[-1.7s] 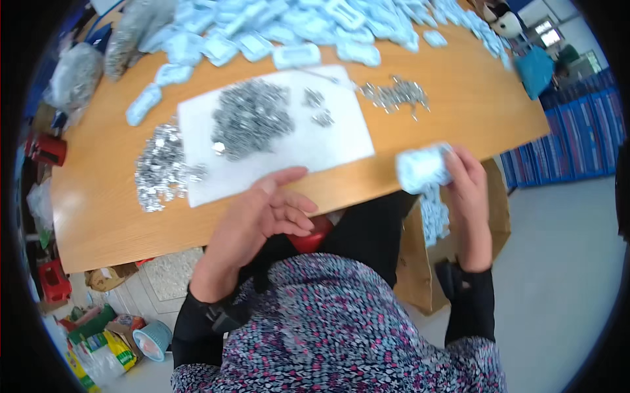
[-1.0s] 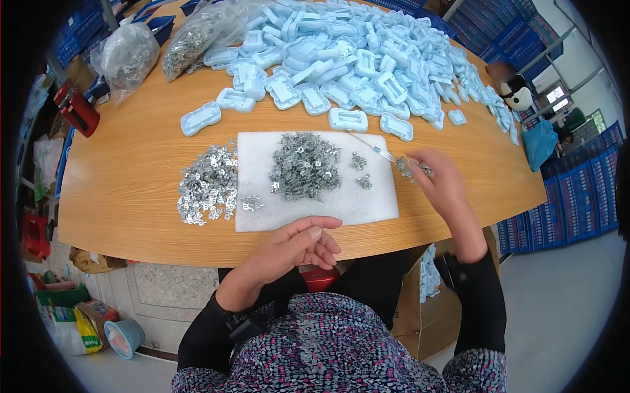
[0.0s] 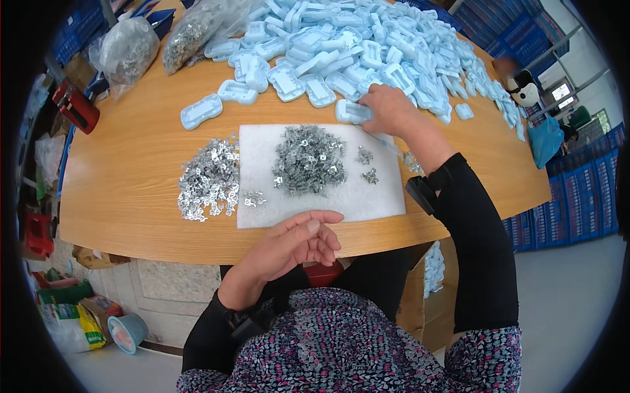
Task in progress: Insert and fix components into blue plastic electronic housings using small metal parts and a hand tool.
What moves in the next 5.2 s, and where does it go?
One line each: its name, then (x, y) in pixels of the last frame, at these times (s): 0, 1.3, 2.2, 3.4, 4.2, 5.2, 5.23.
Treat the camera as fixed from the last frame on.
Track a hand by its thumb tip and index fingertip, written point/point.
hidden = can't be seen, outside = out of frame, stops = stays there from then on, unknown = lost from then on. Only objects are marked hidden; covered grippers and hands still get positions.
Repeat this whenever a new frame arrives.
light blue plastic housing: (353, 112) (350, 193) (344, 228) (341, 219) (341, 233) (350, 248) (351, 248)
small metal spring contact: hidden hidden hidden (370, 197) (354, 214) hidden hidden
left hand: (314, 221)/(340, 219) (320, 222)/(339, 201) (327, 202)/(343, 184) (349, 218)/(353, 196) (334, 201)/(353, 201) (335, 231)/(351, 208) (336, 230)/(350, 207)
right hand: (369, 124)/(366, 103) (373, 188)/(373, 174) (406, 207)/(403, 199) (380, 196)/(377, 189) (362, 218)/(363, 215) (360, 222)/(353, 218) (361, 220)/(354, 216)

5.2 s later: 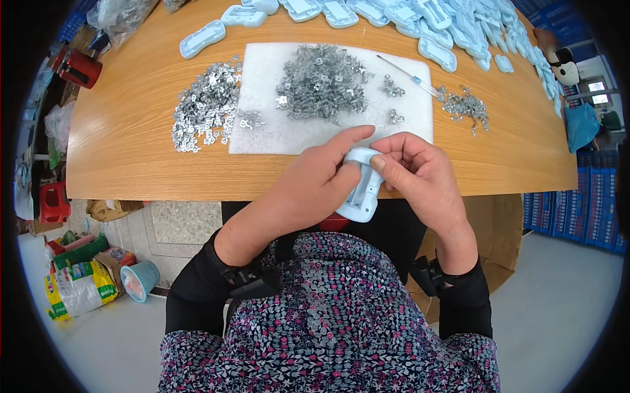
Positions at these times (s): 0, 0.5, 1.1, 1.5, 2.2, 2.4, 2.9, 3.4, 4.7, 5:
light blue plastic housing: (360, 185) (337, 172) (381, 143) (250, 141) (262, 155) (266, 158) (290, 148) (291, 149) (335, 168) (336, 168)
small metal spring contact: hidden hidden hidden hidden (342, 131) (340, 131) (328, 140) (329, 148) (356, 145) (353, 145)
left hand: (349, 164)/(370, 139) (343, 141)/(378, 149) (360, 134)/(345, 93) (240, 125)/(279, 93) (262, 136)/(290, 113) (273, 140)/(295, 115) (318, 149)/(316, 113) (315, 145)/(320, 114) (322, 132)/(352, 130) (324, 132)/(352, 129)
right hand: (381, 155)/(372, 150) (367, 155)/(359, 144) (375, 175)/(392, 140) (369, 149)/(365, 127) (360, 144)/(355, 132) (353, 140)/(347, 127) (334, 148)/(339, 142) (342, 150)/(341, 146) (369, 150)/(368, 147) (368, 160)/(364, 137)

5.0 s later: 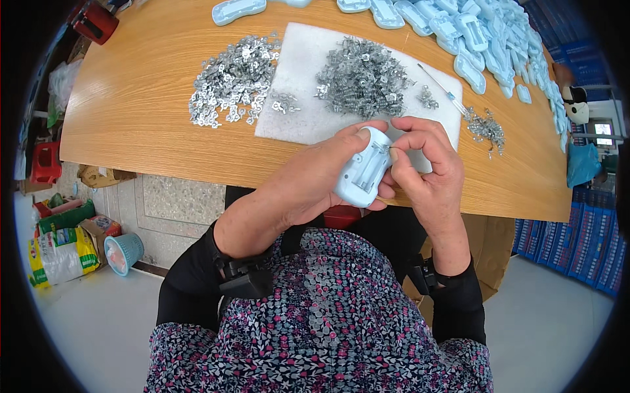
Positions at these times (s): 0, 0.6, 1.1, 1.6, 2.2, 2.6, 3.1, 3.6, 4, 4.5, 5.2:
light blue plastic housing: (364, 167) (365, 167) (364, 168) (365, 168) (366, 170) (369, 169) (375, 183) (351, 172) (356, 167) (311, 138) (238, 147)
left hand: (362, 129)/(384, 130) (367, 135)/(385, 135) (368, 140)/(383, 135) (368, 141)/(381, 135) (370, 141)/(383, 135) (368, 143)/(387, 138) (366, 156)/(385, 125) (361, 138)/(391, 155) (363, 127)/(371, 114) (304, 122)/(331, 110) (206, 118)/(250, 94)
right hand: (397, 165)/(398, 141) (391, 161)/(392, 143) (390, 158)/(395, 150) (390, 168)/(399, 148) (390, 165)/(395, 148) (400, 148)/(404, 135) (395, 160)/(385, 145) (386, 158)/(379, 148) (446, 150)/(441, 144) (450, 133)/(451, 125) (357, 118)/(350, 108)

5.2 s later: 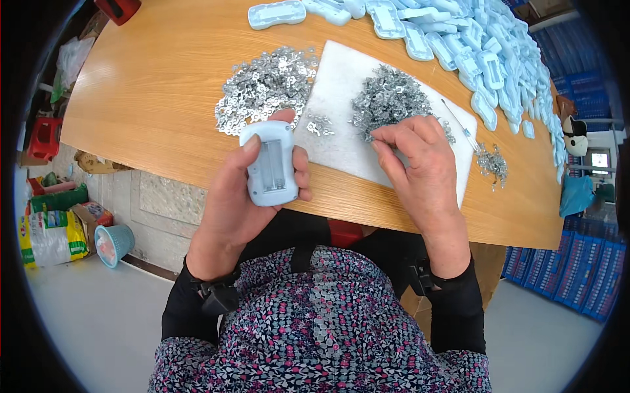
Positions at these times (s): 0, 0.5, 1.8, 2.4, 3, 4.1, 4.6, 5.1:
light blue plastic housing: (270, 163) (283, 153) (311, 153) (326, 162) (335, 178) (341, 183) (345, 190) (334, 192)
small metal contact plate: hidden (331, 130) (345, 147) (361, 146) hidden hidden hidden hidden
left hand: (241, 129)/(285, 110) (246, 116)/(306, 108) (339, 155)/(342, 119) (309, 123)/(350, 122) (327, 133)/(361, 144) (330, 138)/(369, 151) (351, 174)/(362, 132) (341, 157)/(375, 174)
right hand: (387, 148)/(382, 138) (351, 135)/(351, 133) (361, 154)/(354, 147) (373, 158)/(370, 144) (365, 162)/(372, 159) (367, 162)/(371, 149) (370, 166)/(361, 156) (366, 174)/(357, 159)

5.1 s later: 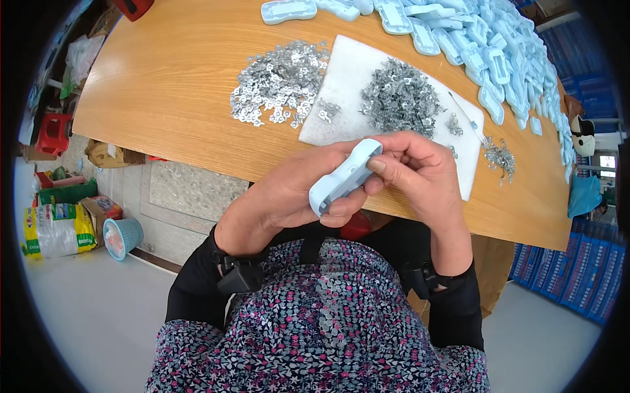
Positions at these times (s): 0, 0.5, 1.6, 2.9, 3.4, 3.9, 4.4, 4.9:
light blue plastic housing: (345, 177) (362, 183) (373, 175) (379, 177) (379, 178) (378, 180) (378, 179) (388, 199)
thin screwdriver with clear handle: (469, 119) (469, 119) (467, 111) (409, 172) (407, 173) (406, 175) (431, 168) (414, 168)
left hand: (352, 142)/(385, 160) (370, 148)/(403, 170) (372, 154)/(380, 134) (380, 159)/(378, 140) (382, 164)/(377, 141) (378, 168)/(377, 145) (376, 162)/(382, 137) (388, 181)/(399, 155)
right hand: (377, 160)/(368, 146) (399, 168)/(389, 162) (469, 115)/(469, 109) (421, 194)/(408, 167) (424, 195)/(408, 170) (418, 191)/(409, 176) (426, 180)/(424, 161) (414, 174)/(403, 169)

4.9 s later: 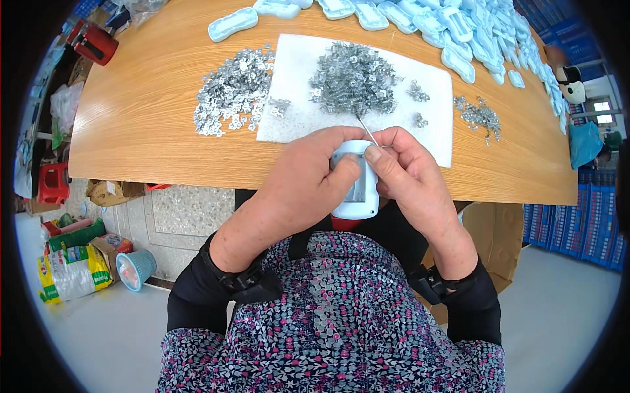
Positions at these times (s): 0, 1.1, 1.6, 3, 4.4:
light blue plastic housing: (354, 180) (315, 173) (325, 174) (369, 165) (368, 160)
thin screwdriver with clear handle: (375, 142) (378, 147) (389, 138) (417, 156) (399, 164)
left hand: (349, 161)/(359, 134) (327, 138)/(362, 122) (316, 125)/(381, 126) (376, 168)/(372, 157) (369, 151)/(375, 142)
right hand: (373, 149)/(364, 146) (351, 149)/(347, 155) (370, 148)/(357, 147) (420, 162)/(409, 143) (405, 172)/(407, 165)

